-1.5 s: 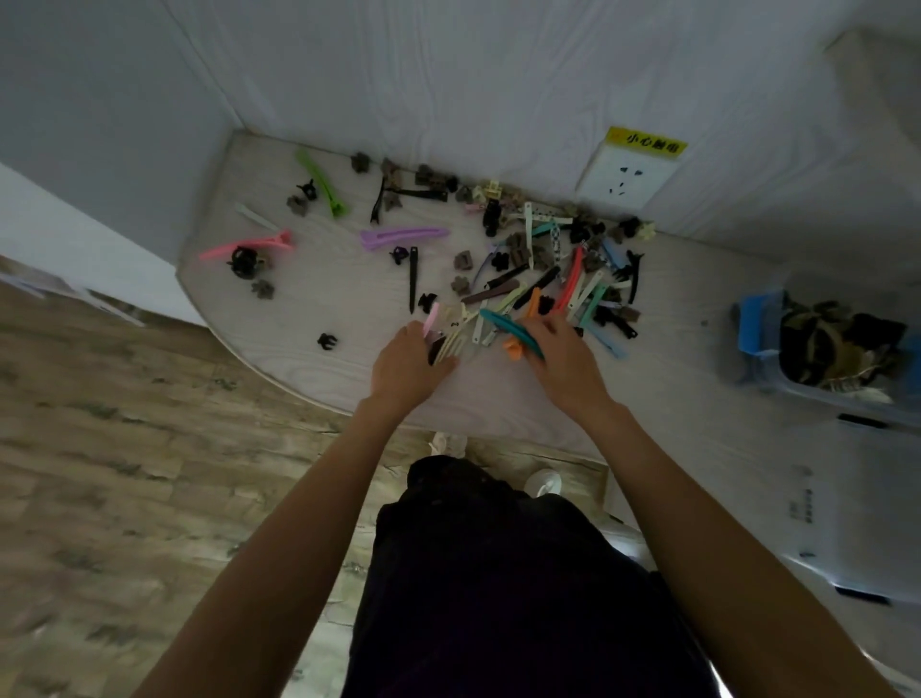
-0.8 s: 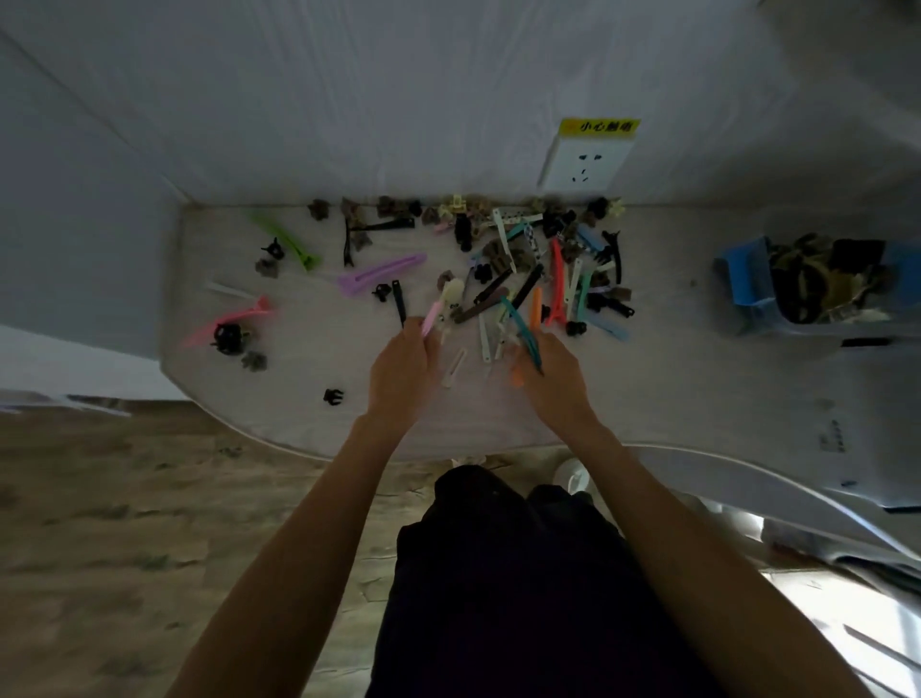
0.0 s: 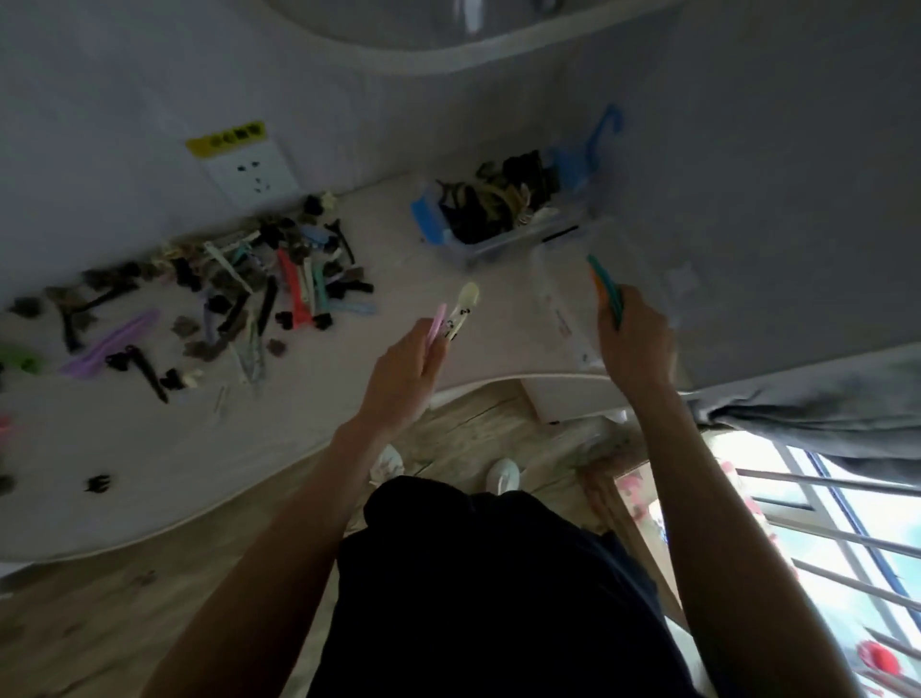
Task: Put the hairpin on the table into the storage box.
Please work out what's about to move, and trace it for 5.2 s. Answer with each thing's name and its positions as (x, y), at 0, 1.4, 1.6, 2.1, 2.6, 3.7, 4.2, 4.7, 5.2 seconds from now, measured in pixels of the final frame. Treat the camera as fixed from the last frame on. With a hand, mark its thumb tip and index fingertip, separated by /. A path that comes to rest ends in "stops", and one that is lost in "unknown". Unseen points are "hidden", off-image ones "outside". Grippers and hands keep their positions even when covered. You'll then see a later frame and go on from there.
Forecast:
light pink and cream hair clips: (449, 317) (588, 280) stops
long red hair clip: (294, 289) (294, 289) (294, 289) (294, 289) (294, 289) (279, 228) (588, 285) (590, 317) (590, 317)
left hand: (445, 336)/(448, 326) (342, 341)/(338, 323) (266, 362)/(238, 343) (244, 363)/(238, 333) (242, 347)/(235, 330) (193, 307)/(209, 317) (435, 277)/(441, 276) (600, 278)/(614, 274) (530, 269)/(539, 258)
right hand: (609, 300)/(616, 300) (447, 344)/(431, 333) (372, 323)/(349, 305) (365, 296)/(359, 284) (290, 287)/(315, 255) (284, 241)/(303, 244) (588, 299)/(605, 306) (652, 333)/(643, 302) (582, 299)/(570, 275)

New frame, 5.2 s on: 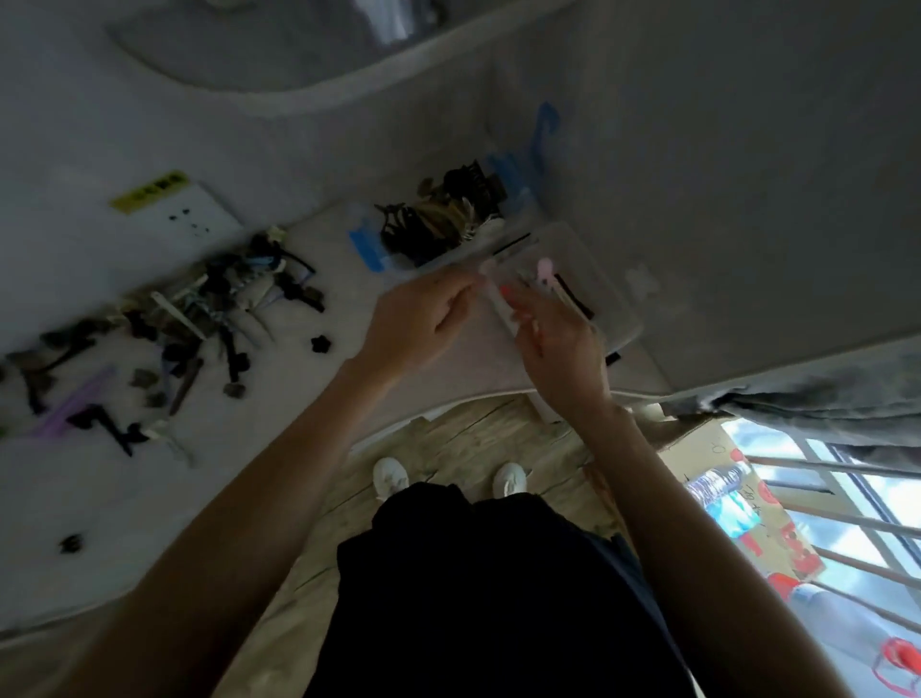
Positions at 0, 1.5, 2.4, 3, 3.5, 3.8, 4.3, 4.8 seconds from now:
left hand: (466, 294)/(479, 278) (117, 314)/(121, 303) (136, 388)/(133, 390) (173, 371)/(148, 373) (186, 365)/(154, 351) (183, 369)/(163, 358) (126, 351)/(136, 366) (138, 348)/(141, 352)
right hand: (527, 317)/(514, 292) (253, 261)/(260, 266) (256, 284)/(266, 287) (287, 307)/(303, 297) (223, 339)/(252, 309) (238, 334)/(261, 326) (246, 306)/(259, 316) (239, 311)/(254, 307)

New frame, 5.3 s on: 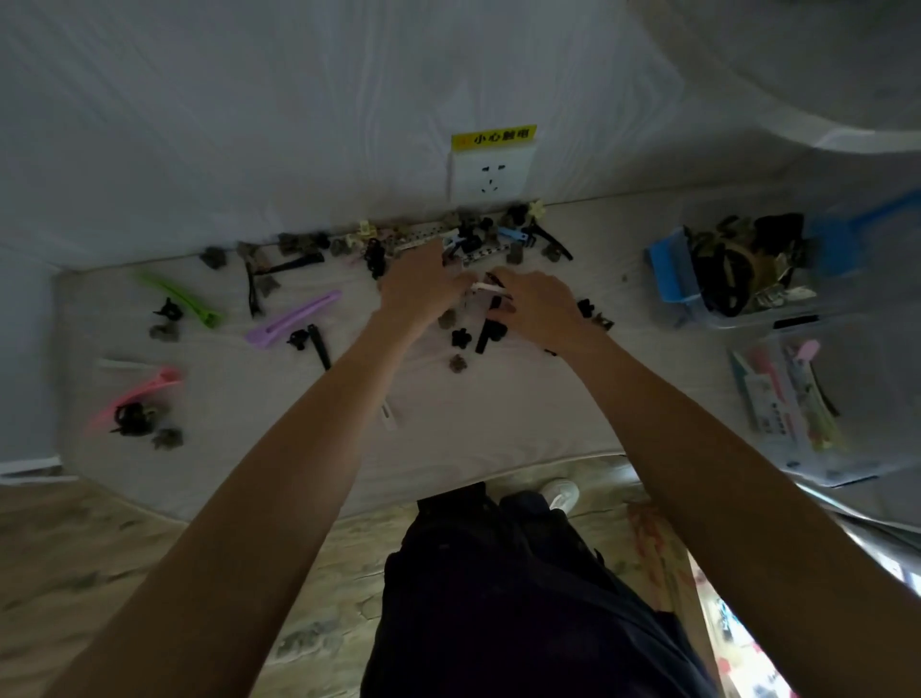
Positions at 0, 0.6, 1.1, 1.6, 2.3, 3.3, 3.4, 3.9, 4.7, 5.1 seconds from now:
curved black hair clip: (551, 240) (551, 240) (551, 240) (551, 240) (551, 240) (534, 235) (536, 263) hidden hidden hidden
flat black hair clip: (488, 325) (518, 315) (663, 331) outside hidden hidden hidden hidden hidden hidden
left hand: (478, 270)/(447, 268) (467, 274)/(450, 282) (499, 297)/(493, 317) (769, 372)/(751, 377) (838, 410)/(862, 381) (440, 260)/(430, 221) (439, 266)/(431, 237) (419, 254)/(419, 233) (386, 259)/(362, 243) (349, 266)/(324, 275)
right hand: (484, 309)/(491, 280) (510, 315)/(531, 294) (595, 307)/(600, 332) (817, 404)/(832, 392) (900, 450)/(893, 420) (548, 253)/(536, 233) (547, 269)/(537, 252) (509, 251)/(509, 236) (489, 295)/(500, 269) (433, 261)/(443, 255)

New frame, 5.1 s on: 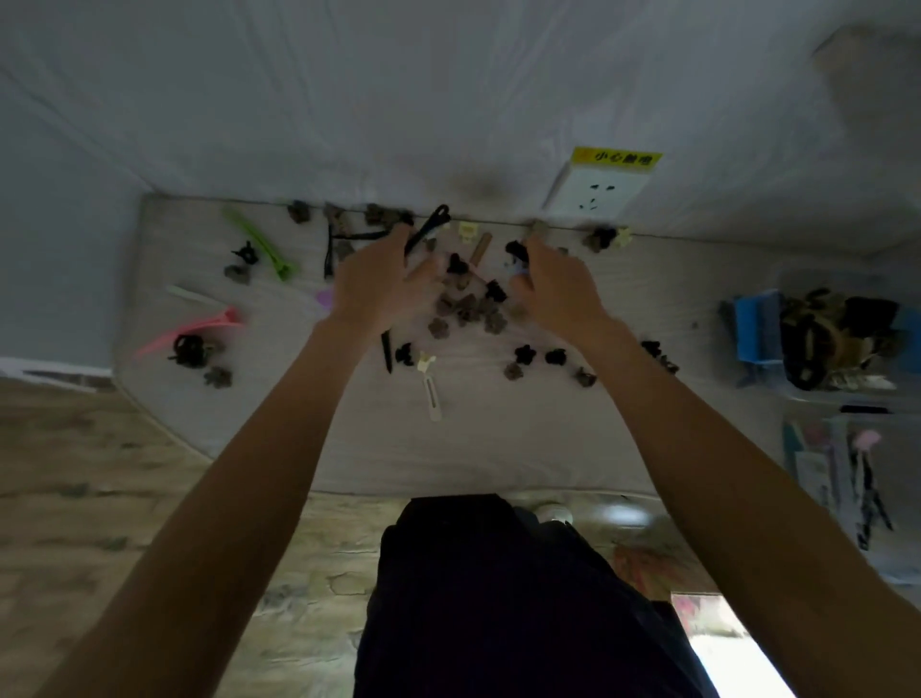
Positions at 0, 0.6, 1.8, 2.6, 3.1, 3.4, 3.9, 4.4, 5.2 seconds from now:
long purple hair clip: (325, 298) (385, 291) (377, 317) (343, 303) (782, 421) (916, 494) (919, 542) outside outside
long black hair clip: (360, 236) (360, 236) (355, 236) (449, 260) hidden hidden hidden hidden hidden
cream snap hair clip: (430, 390) (430, 390) (430, 390) (430, 390) (430, 390) (430, 390) (430, 390) (430, 390) (404, 317)
large black claw clip: (189, 350) (189, 350) (189, 350) (189, 350) (189, 350) (189, 350) (189, 350) (189, 350) (199, 330)
left hand: (435, 251)/(407, 253) (373, 289)/(352, 266) (369, 336)/(347, 340) (356, 320)/(348, 329) (762, 436)/(738, 417) (874, 489)/(842, 470) (888, 530)/(917, 501) (786, 440)/(780, 427) (220, 358)/(195, 328)
right hand: (515, 264)/(525, 260) (477, 273)/(493, 258) (380, 229)/(371, 214) (459, 279)/(469, 258) (911, 474)/(907, 486) (873, 506)/(890, 493) outside (854, 501)/(839, 478) (416, 369)/(410, 366)

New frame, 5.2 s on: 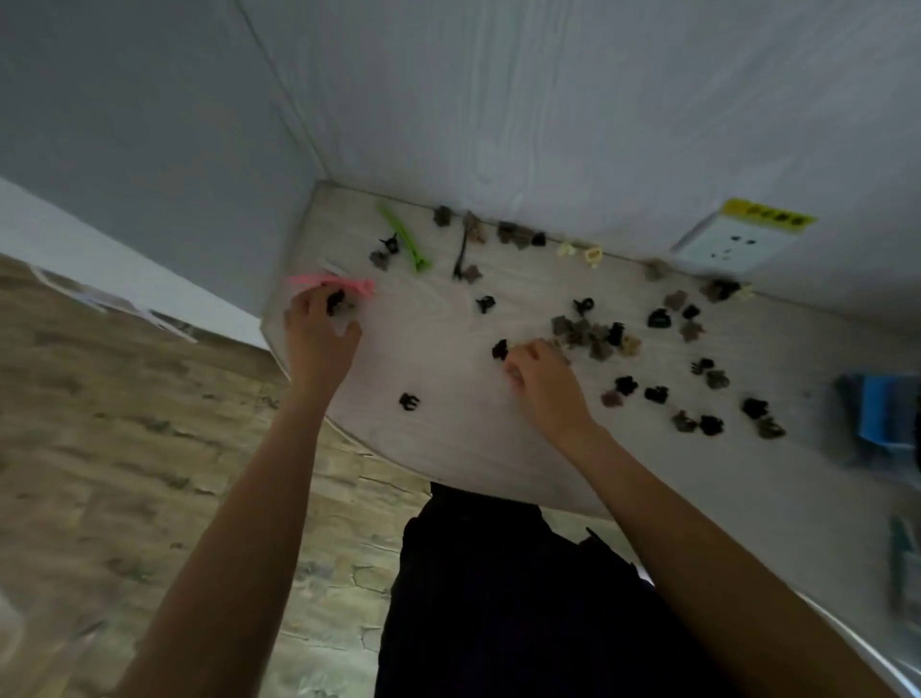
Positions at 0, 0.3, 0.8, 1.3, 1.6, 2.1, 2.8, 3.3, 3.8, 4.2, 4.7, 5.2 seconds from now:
long green hair clip: (404, 237) (404, 237) (404, 237) (402, 236) (422, 246) (596, 316) outside outside outside outside stops
long coral pink hair clip: (334, 284) (334, 284) (371, 292) (359, 281) (360, 292) (501, 287) (893, 614) outside outside outside outside outside
thin black hair clip: (460, 255) (460, 255) (430, 228) (398, 198) (500, 267) (702, 404) outside hidden hidden hidden hidden hidden
translucent white hair clip: (331, 269) hidden hidden hidden hidden (523, 275) hidden hidden hidden hidden hidden hidden
cream snap hair clip: (523, 324) (520, 295) hidden hidden hidden hidden hidden hidden hidden hidden hidden hidden
large black claw clip: (335, 301) (393, 298) (417, 306) stops
left hand: (352, 327)/(337, 297) (393, 307)/(393, 285) (373, 285)/(366, 282) (357, 272)/(351, 268) (359, 292)/(352, 275) (503, 290)/(497, 278) outside outside outside outside outside (700, 484)/(691, 454)
right hand: (518, 374)/(512, 371) (517, 293)/(511, 288) (460, 256)/(461, 241) (401, 208)/(416, 219) (439, 247)/(448, 239) (586, 328)/(600, 352) outside outside outside outside outside (813, 545)/(808, 505)

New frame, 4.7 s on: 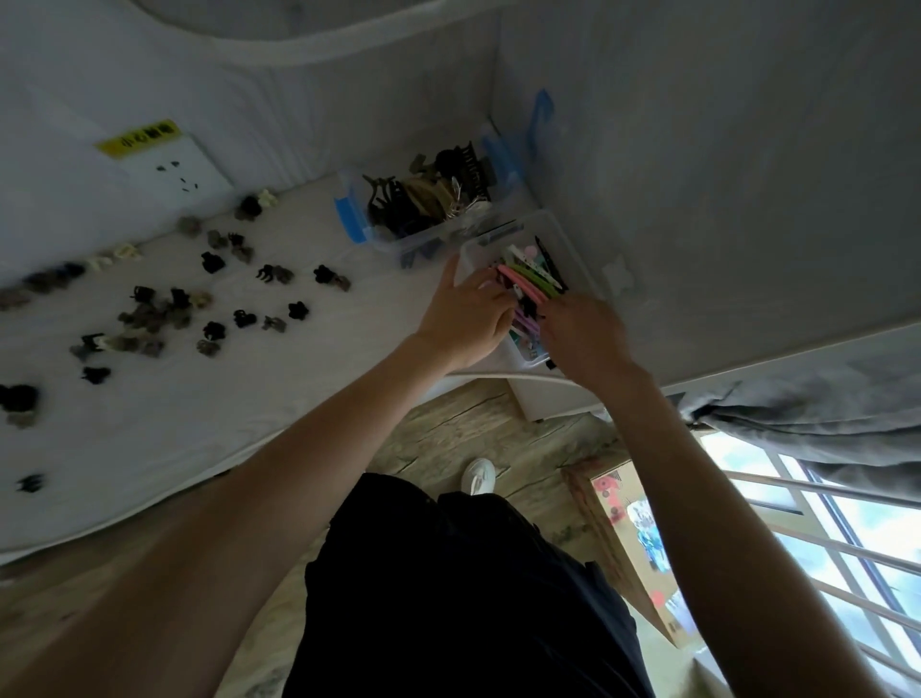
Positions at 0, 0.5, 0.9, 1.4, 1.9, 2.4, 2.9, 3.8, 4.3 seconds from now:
bunch of small claw clips: (158, 314) (158, 314) (158, 314) (139, 335) (150, 343) (139, 341) (140, 348) (150, 328) (168, 332)
left hand: (513, 309)/(515, 306) (226, 367)/(232, 348) (66, 453)/outside (85, 342)/(80, 325) (78, 354)/(72, 328) outside outside (85, 319)/(87, 289) (167, 392)/(118, 336)
right hand: (546, 314)/(550, 317) (340, 345)/(332, 320) (289, 300)/(302, 267) (117, 336)/(141, 308) (224, 223)/(251, 209) (102, 308)/(117, 290) (66, 292)/(67, 264) (168, 301)/(202, 278) (153, 399)/(186, 333)

